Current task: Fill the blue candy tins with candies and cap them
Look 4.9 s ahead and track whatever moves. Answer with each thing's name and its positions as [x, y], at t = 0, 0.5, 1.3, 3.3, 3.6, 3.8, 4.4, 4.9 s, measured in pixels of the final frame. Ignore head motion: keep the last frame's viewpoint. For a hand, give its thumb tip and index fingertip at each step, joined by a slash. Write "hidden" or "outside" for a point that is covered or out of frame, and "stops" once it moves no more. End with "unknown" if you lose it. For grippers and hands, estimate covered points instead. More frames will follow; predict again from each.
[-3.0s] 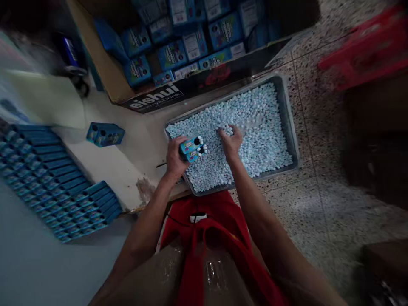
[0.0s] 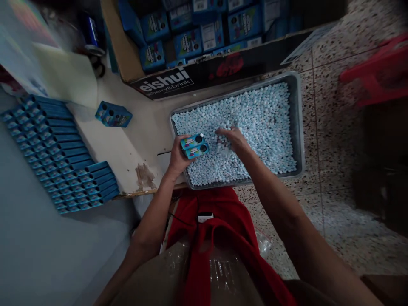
pair of blue candy tins: [194, 147] [204, 153] [192, 153] [94, 132] stops
blue candy tin: outside outside outside outside [179, 1] [179, 5] [163, 106] [186, 141]
blue candy tin: outside outside hidden outside outside outside [183, 113] [202, 150]
left hand: [200, 156]/[191, 139] [208, 163]/[202, 145] [200, 164]/[188, 144] [67, 108]/[13, 100] [175, 3]/outside [174, 21]/outside [150, 98]/[155, 100] [181, 138]/[180, 137]
right hand: [216, 127]/[218, 130] [231, 145]/[216, 154] [215, 130]/[220, 125] [185, 18]/outside outside outside/[212, 1] [189, 138]/[202, 105] [201, 166]/[212, 139]

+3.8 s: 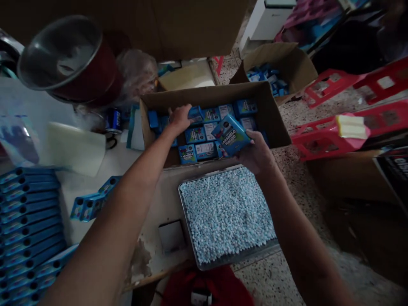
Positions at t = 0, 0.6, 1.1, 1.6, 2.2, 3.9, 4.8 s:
blue candy tin: [194, 114] [185, 183] [202, 211] [204, 220] [217, 231] [245, 221] [225, 215]
blue candy tin: [231, 134] [228, 212] [242, 244] [245, 259] [238, 262] [266, 247] [242, 237]
left hand: [193, 124]/[193, 114] [184, 184]/[184, 182] [202, 212]/[200, 211] [203, 216]/[205, 215] [219, 247]/[218, 238] [259, 254]/[245, 217] [233, 234]/[226, 211]
right hand: [247, 130]/[233, 135] [218, 219]/[229, 191] [232, 250]/[234, 215] [233, 260]/[232, 241] [228, 257]/[221, 231] [246, 198]/[231, 194] [281, 214]/[244, 202]

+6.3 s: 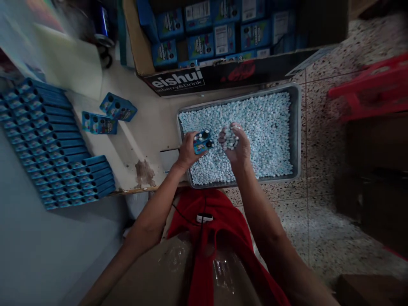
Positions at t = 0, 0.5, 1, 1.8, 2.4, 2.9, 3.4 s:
blue candy tin: [201, 137] [207, 142] [198, 138] [205, 139] [196, 143] [199, 143] [207, 145]
blue candy tin: [203, 146] [207, 150] [201, 148] [206, 149] [199, 152] [202, 153] [210, 154]
left hand: [209, 151]/[200, 134] [207, 152]/[206, 136] [207, 154]/[198, 133] [204, 152]/[205, 136] [205, 158]/[196, 139] [199, 157]/[197, 140] [206, 160]/[205, 142]
right hand: [233, 127]/[231, 129] [247, 125]/[223, 133] [218, 159]/[222, 144] [227, 144]/[210, 142] [212, 130]/[212, 121] [230, 128]/[226, 136] [236, 138]/[234, 143]

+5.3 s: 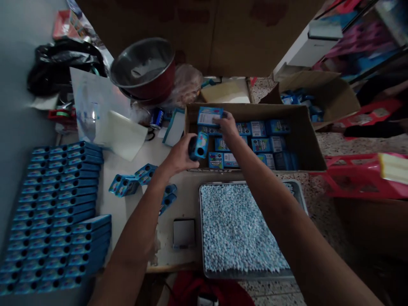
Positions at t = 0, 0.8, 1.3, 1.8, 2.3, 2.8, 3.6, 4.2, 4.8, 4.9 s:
blue candy tin: [200, 145] [211, 212] [218, 251] [213, 224] [237, 222] [271, 225] [249, 215] [245, 220] [239, 211] [230, 208]
blue candy tin: [210, 117] [228, 211] [232, 250] [215, 238] [239, 234] [271, 241] [254, 228] [250, 231] [243, 223] [234, 219]
left hand: [198, 161]/[198, 137] [211, 228]/[216, 207] [221, 283]/[228, 239] [222, 252]/[211, 225] [247, 249]/[240, 221] [277, 256]/[267, 217] [260, 235]/[247, 212] [254, 238]/[244, 215] [249, 229]/[234, 207] [243, 228]/[227, 206]
right hand: [213, 118]/[218, 113] [236, 221]/[233, 214] [239, 257]/[235, 261] [225, 210]/[220, 201] [265, 211]/[262, 200] unknown

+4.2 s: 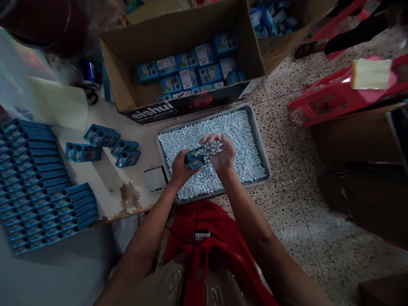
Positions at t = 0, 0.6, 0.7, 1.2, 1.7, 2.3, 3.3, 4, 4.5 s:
blue candy tin: [194, 156] [188, 150] [180, 151] [179, 157] [186, 157] [180, 152] [177, 151] [176, 158] [182, 160]
blue candy tin: [196, 162] [190, 159] [184, 158] [182, 163] [189, 165] [184, 159] [180, 158] [180, 166] [185, 168]
left hand: [202, 168]/[191, 152] [196, 162]/[182, 148] [192, 163]/[178, 150] [191, 169]/[174, 154] [196, 165]/[182, 153] [189, 160]/[174, 148] [188, 160]/[178, 149] [186, 170]/[172, 155] [184, 172]/[179, 157]
right hand: [226, 132]/[210, 144] [210, 142]/[205, 145] [202, 140]/[206, 134] [200, 146]/[204, 146] [212, 139]/[204, 151] [204, 166]/[202, 156] [200, 148]/[188, 150] [185, 150]/[186, 141] [201, 139]/[198, 146]

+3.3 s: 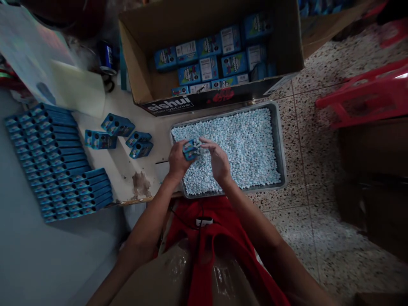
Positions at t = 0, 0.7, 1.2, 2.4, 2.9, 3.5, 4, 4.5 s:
blue candy tin: [190, 146] [188, 152] [194, 156] [190, 157] [190, 152] [185, 163] [100, 172] [102, 160]
blue candy tin: [193, 154] [191, 161] [196, 164] [193, 165] [193, 160] [188, 172] [107, 174] [116, 162]
left hand: [201, 157]/[191, 144] [197, 166]/[184, 150] [195, 168]/[191, 153] [199, 170]/[186, 155] [199, 164]/[186, 150] [194, 176]/[179, 159] [119, 173]/[97, 175] [110, 169]/[83, 165]
right hand: [216, 148]/[203, 148] [197, 145]/[199, 136] [218, 137]/[213, 145] [221, 142]/[219, 145] [201, 145]/[198, 149] [220, 150]/[220, 151] [188, 118]/[193, 117] [168, 73]/[163, 57]

